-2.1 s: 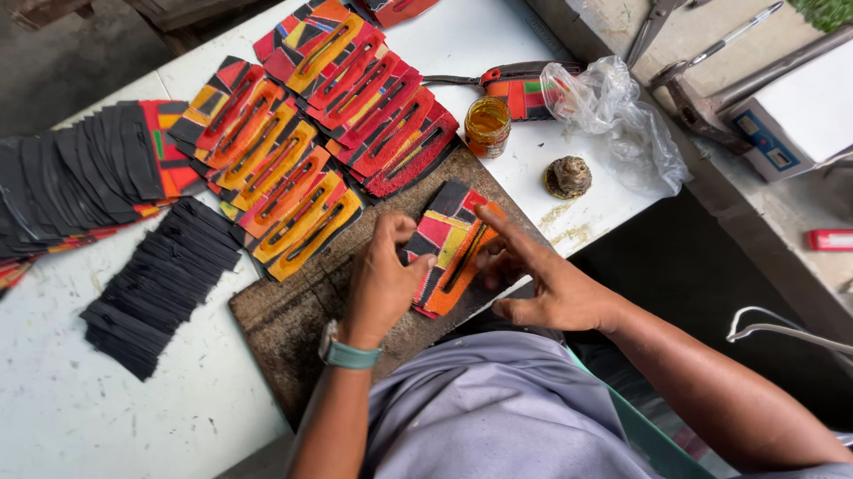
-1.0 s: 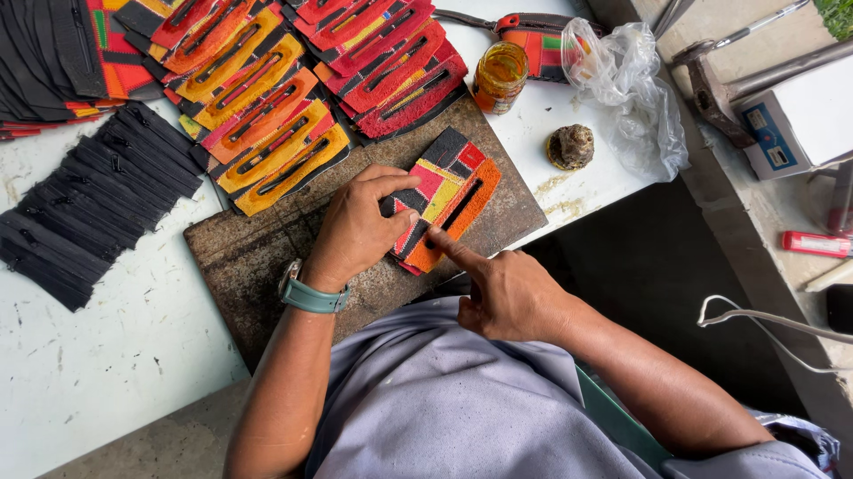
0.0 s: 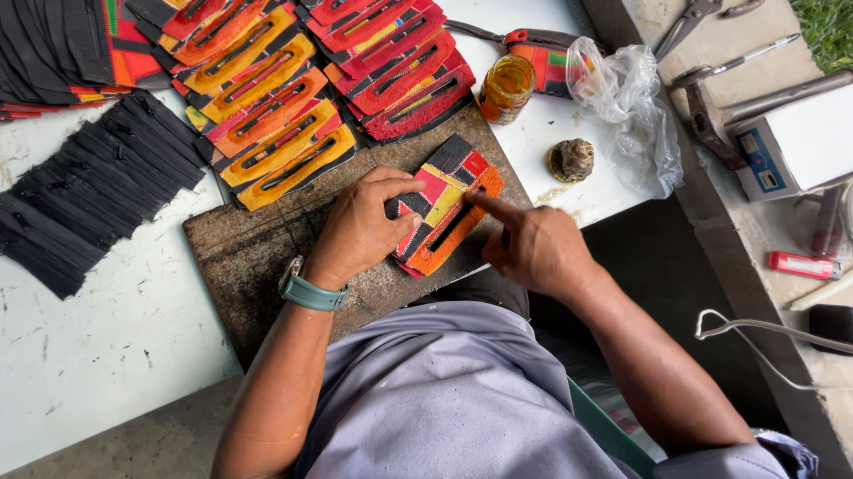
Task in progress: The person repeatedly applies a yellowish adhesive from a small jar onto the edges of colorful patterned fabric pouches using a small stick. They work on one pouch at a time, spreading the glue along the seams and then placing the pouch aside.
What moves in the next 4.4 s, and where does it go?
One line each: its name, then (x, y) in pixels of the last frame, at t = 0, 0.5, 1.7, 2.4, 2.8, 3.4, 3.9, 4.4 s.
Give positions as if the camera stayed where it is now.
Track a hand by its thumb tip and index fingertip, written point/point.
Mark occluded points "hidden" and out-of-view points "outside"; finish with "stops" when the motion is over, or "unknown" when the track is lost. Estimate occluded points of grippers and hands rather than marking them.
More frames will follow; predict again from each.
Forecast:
right hand: (495, 244)/(470, 189) (512, 210)/(489, 168) (524, 214)/(484, 183) (540, 124)/(517, 70) (522, 129)/(511, 98) (521, 272)/(500, 170) (502, 291)/(475, 203) (494, 304)/(470, 218)

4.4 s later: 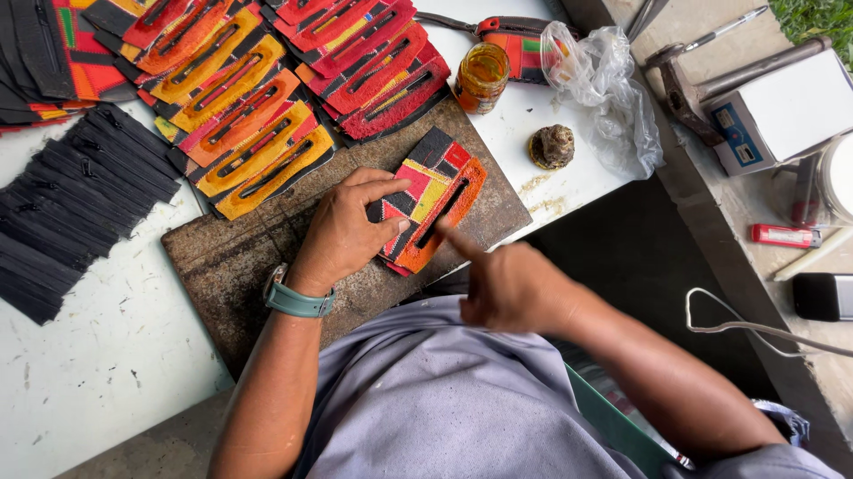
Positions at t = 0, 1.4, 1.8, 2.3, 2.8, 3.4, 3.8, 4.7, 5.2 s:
left hand: (405, 224)/(404, 183) (404, 225)/(403, 184) (402, 226)/(402, 187) (403, 226)/(402, 186) (402, 223)/(402, 183) (399, 226)/(399, 186) (398, 223)/(398, 183) (401, 227)/(403, 187) (401, 234)/(383, 189)
right hand: (474, 300)/(446, 215) (454, 281)/(425, 238) (456, 262)/(436, 222) (473, 248)/(450, 207) (482, 213)/(459, 172) (481, 246)/(451, 219) (451, 274)/(432, 251) (478, 268)/(455, 214) (513, 219)/(526, 154)

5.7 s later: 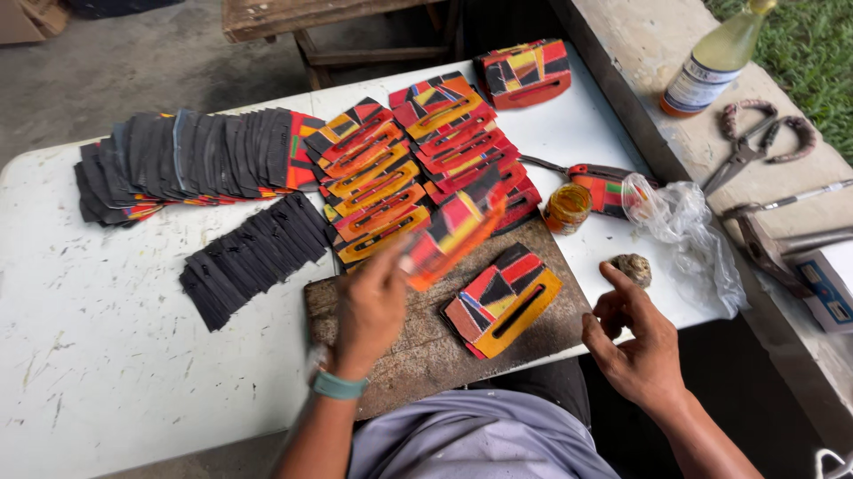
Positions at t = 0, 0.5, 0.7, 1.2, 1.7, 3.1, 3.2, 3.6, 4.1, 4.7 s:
patchwork pouch panel with orange trim: (453, 229) (327, 103) (327, 89) (341, 109) (348, 113) stops
patchwork pouch panel with yellow trim: (504, 301) (504, 301) (504, 301) (504, 301) (504, 301) (495, 281) stops
left hand: (401, 262)/(404, 236) (296, 126)/(290, 113) (298, 107)/(292, 96) (310, 120)/(290, 100) (442, 259)/(432, 237) (477, 290)/(482, 263) stops
right hand: (588, 320)/(605, 267) (550, 326)/(549, 280) (547, 330)/(541, 284) (587, 264)/(595, 224) (559, 225)/(558, 195) (548, 332)/(533, 259) (545, 330)/(530, 259) (527, 354)/(511, 277) (515, 362)/(487, 299) (577, 227)/(567, 189)

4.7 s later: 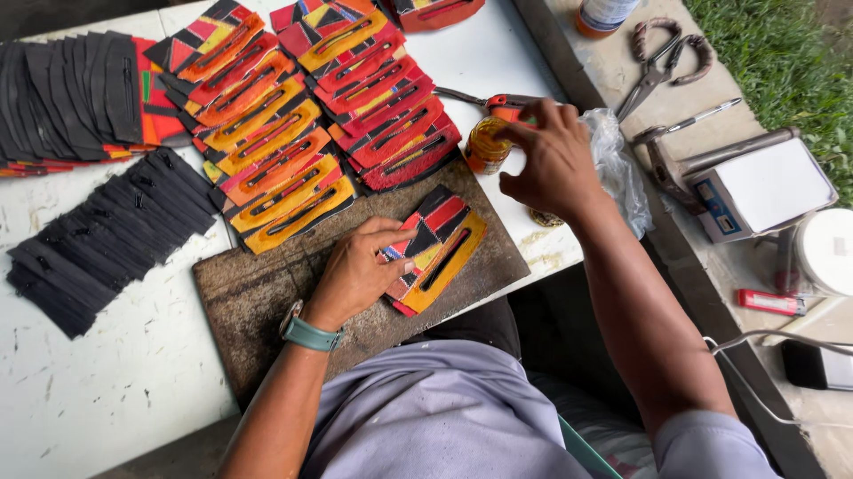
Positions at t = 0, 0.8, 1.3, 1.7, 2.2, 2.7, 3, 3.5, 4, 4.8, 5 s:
right hand: (510, 181)/(498, 138) (520, 203)/(498, 174) (513, 255)/(485, 232) (497, 303)/(479, 218) (496, 290)/(475, 220) (496, 279)/(467, 239) (520, 182)/(506, 137) (508, 182)/(492, 150) (494, 322)/(478, 226) (473, 346)/(441, 275) (470, 343)/(436, 284)

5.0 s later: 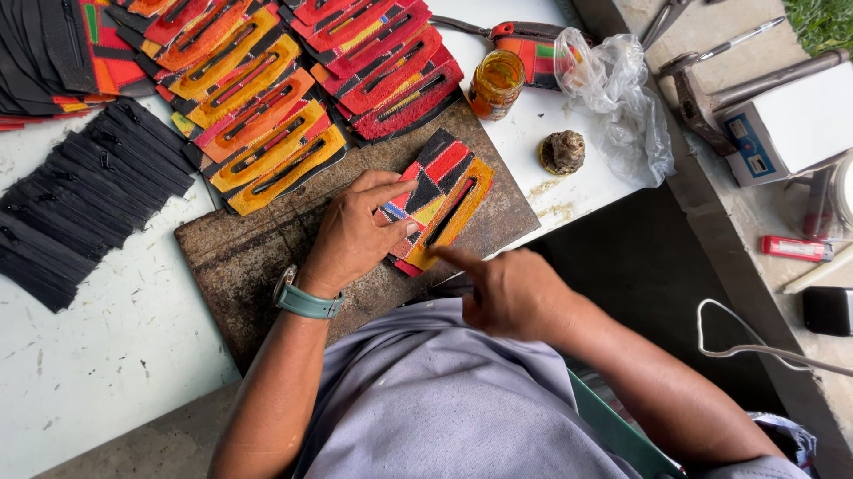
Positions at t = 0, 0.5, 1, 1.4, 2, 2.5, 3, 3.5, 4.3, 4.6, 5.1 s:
patchwork pouch panel with yellow trim: (436, 201) (437, 200) (436, 201) (435, 200) (435, 203) (437, 202) (438, 207) (402, 88) (400, 80) stops
left hand: (415, 227)/(412, 184) (415, 226)/(412, 183) (416, 226)/(414, 185) (415, 227)/(414, 186) (415, 228)/(411, 187) (415, 228)/(413, 188) (415, 229)/(414, 189) (364, 96)/(355, 62) (410, 183)/(392, 158) (415, 219)/(391, 180) (407, 215)/(391, 167)
right hand: (475, 302)/(438, 241) (478, 281)/(451, 226) (456, 282)/(424, 242) (457, 284)/(437, 246) (465, 278)/(438, 239) (494, 222)/(476, 187) (464, 261)/(439, 225) (536, 209)/(524, 167) (506, 127)/(494, 88) (509, 126)/(502, 73) (517, 176)/(506, 126)

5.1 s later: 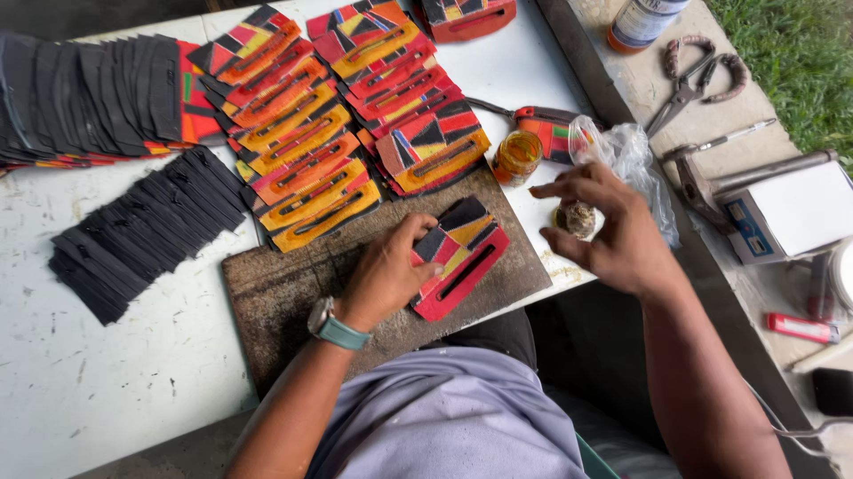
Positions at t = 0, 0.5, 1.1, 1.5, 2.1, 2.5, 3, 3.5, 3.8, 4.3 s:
left hand: (440, 266)/(429, 221) (436, 267)/(437, 238) stops
right hand: (546, 238)/(539, 195) (500, 328)/(494, 242) (490, 332)/(482, 246) (476, 355)/(451, 280) (502, 298)/(476, 249) (470, 325)/(442, 289) (542, 169)/(539, 148) (538, 175)/(534, 155) (522, 324)/(502, 224) (481, 352)/(456, 262)

